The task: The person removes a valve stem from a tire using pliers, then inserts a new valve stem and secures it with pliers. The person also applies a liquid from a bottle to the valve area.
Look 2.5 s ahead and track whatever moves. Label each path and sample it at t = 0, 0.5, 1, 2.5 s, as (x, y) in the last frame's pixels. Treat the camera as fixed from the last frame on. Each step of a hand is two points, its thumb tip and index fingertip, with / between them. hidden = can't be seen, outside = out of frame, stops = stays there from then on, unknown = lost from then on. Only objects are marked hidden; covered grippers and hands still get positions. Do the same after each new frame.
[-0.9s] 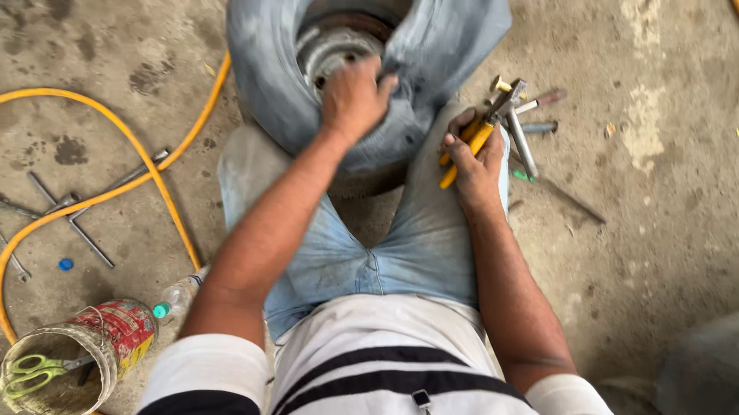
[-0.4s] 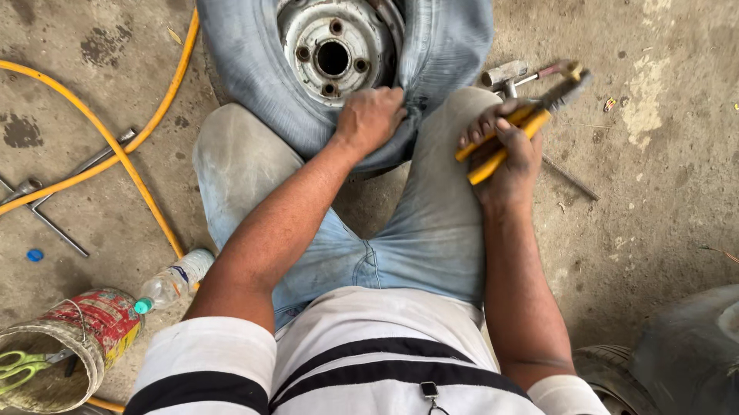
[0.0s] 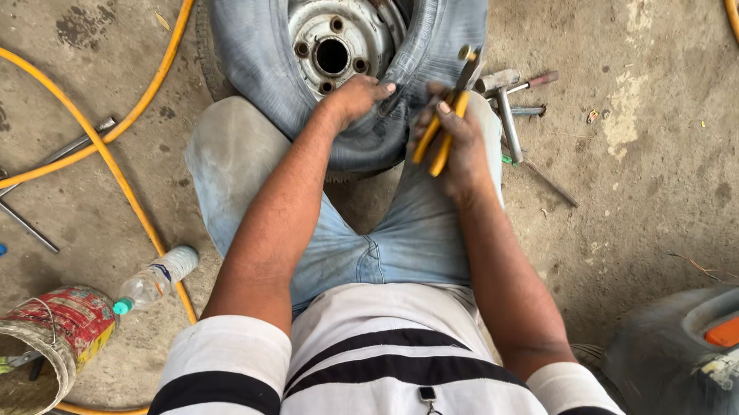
yellow-handled pliers: (450, 113) (412, 136) (413, 105) (405, 123)
gray rubber inner tube: (346, 52) (355, 56) (354, 43) (381, 129)
left hand: (399, 93)/(389, 95) (412, 104)/(397, 102) (394, 96)/(370, 97) (380, 120)/(378, 119)
right hand: (440, 113)/(432, 99) (400, 130)/(400, 132) (407, 93)/(404, 96) (399, 116)/(397, 116)

